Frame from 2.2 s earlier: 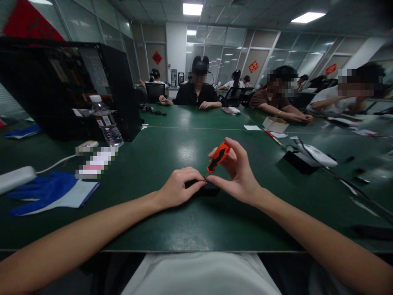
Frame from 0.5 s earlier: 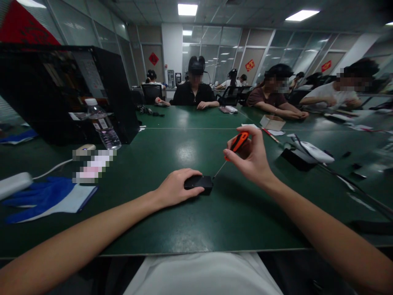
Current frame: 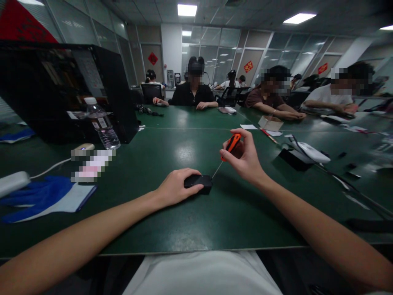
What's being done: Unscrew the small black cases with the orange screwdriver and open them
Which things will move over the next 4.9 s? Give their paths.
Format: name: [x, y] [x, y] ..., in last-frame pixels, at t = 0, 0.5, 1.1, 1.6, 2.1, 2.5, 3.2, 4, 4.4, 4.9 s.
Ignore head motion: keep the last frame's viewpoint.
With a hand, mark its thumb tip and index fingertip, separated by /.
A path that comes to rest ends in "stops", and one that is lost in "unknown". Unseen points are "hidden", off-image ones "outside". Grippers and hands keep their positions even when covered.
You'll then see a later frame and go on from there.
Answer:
orange screwdriver: [228, 152] [234, 159] [221, 168] [218, 166] [214, 169] [211, 172] [209, 170] [207, 171] [215, 167] [215, 165]
left hand: [202, 187]/[202, 176] [201, 186]/[201, 176] [202, 186]/[201, 176] [202, 185]/[201, 176] [202, 186]/[201, 176] [200, 187]/[201, 176] [191, 185]/[190, 175] stops
right hand: [220, 152]/[230, 133] [229, 148]/[242, 144] [218, 155]/[228, 166] [216, 156]/[223, 166] [211, 176]/[219, 174] [210, 177]/[216, 173] [211, 174]/[210, 170] [208, 176]/[203, 175] [215, 170]/[216, 170] [213, 171]/[212, 164]

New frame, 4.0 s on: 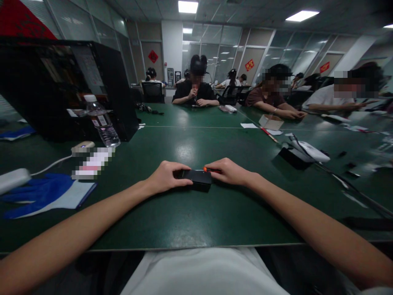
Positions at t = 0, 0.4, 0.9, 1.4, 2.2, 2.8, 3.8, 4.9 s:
orange screwdriver: [206, 170] [214, 166] [214, 163] [204, 161] stops
flat black case lid: [195, 175] [195, 176] [194, 176] [194, 173] [193, 166] [193, 168] stops
left hand: [192, 184]/[191, 172] [192, 184]/[191, 172] [192, 183]/[191, 173] [192, 177]/[191, 172] [190, 183]/[193, 162] [191, 187]/[194, 166] [192, 187]/[194, 165] [193, 188]/[195, 160]
right hand: [208, 174]/[203, 174] [214, 169]/[215, 169] [213, 170]/[211, 163] [205, 183]/[199, 176] [203, 170]/[201, 170] [204, 170]/[202, 170] [205, 170]/[198, 165] [205, 173]/[196, 167]

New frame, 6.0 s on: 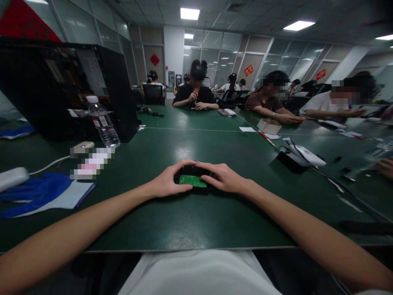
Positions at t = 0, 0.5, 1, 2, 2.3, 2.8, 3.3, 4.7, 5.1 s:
small black case with green circuit board: [193, 183] [192, 186] [191, 186] [327, 187] [337, 195] [337, 195] [337, 195] [331, 197] [334, 198]
flat black case lid: [193, 170] [193, 171] [185, 161] [197, 174] [207, 191] [206, 193] [339, 182] [334, 187] [335, 188]
left hand: [192, 189]/[195, 163] [189, 172]/[194, 163] [178, 159]/[182, 155] [187, 174]/[194, 163] [197, 186]/[204, 184] [199, 189]/[205, 180] [192, 173]/[194, 173] stops
right hand: [203, 179]/[193, 166] [200, 180]/[191, 165] [187, 197]/[182, 175] [307, 176]/[313, 173] [238, 192]/[241, 193] [214, 202]/[212, 198] [332, 183]/[334, 182] [331, 187]/[332, 187] [330, 182]/[332, 183]

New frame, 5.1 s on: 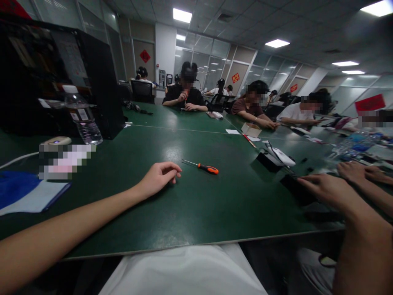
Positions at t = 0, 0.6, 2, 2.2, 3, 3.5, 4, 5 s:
orange screwdriver: [202, 166] [202, 166] [202, 166] [202, 166] [202, 166] [201, 165] [209, 170] [226, 146]
small black case: [269, 162] [269, 162] [269, 163] [260, 166] [199, 192] [198, 190] [195, 188] [189, 188]
left hand: [178, 173]/[181, 173] [179, 173]/[181, 174] [179, 174]/[181, 175] [180, 174]/[181, 176] [182, 178]/[185, 178] [189, 196]/[192, 181] [187, 195]/[190, 182] [189, 193]/[189, 183]
right hand: [298, 179]/[299, 181] [284, 171]/[286, 175] [260, 158]/[264, 157] unknown

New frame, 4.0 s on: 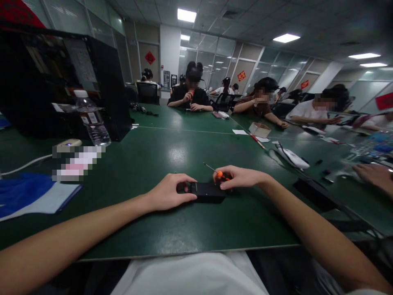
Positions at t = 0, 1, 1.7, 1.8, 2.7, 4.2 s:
orange screwdriver: [218, 173] [236, 149] [222, 159] [222, 159] [216, 169] [216, 164]
small black case: [203, 192] [197, 191] [196, 190] [196, 190] [196, 191] [188, 191]
left hand: [196, 198]/[198, 185] [197, 197]/[197, 185] [197, 197]/[198, 186] [197, 197]/[198, 185] [195, 198]/[198, 185] [187, 199]/[190, 186]
right hand: [219, 190]/[216, 186] [238, 139]/[237, 132] [225, 152]/[222, 143] [226, 153]/[224, 146] [213, 156]/[217, 155] [213, 161]/[217, 146]

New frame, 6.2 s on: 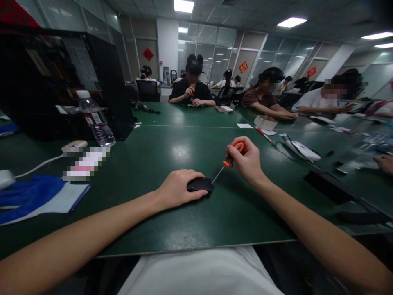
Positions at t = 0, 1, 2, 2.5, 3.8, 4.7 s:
orange screwdriver: [230, 160] [234, 156] [235, 156] [233, 158] [243, 168] [235, 190]
right hand: [227, 146]/[234, 145] [230, 142]/[236, 144] [232, 142]/[238, 143] [231, 144]/[237, 145] [240, 155]/[249, 160] [243, 192]/[233, 188]

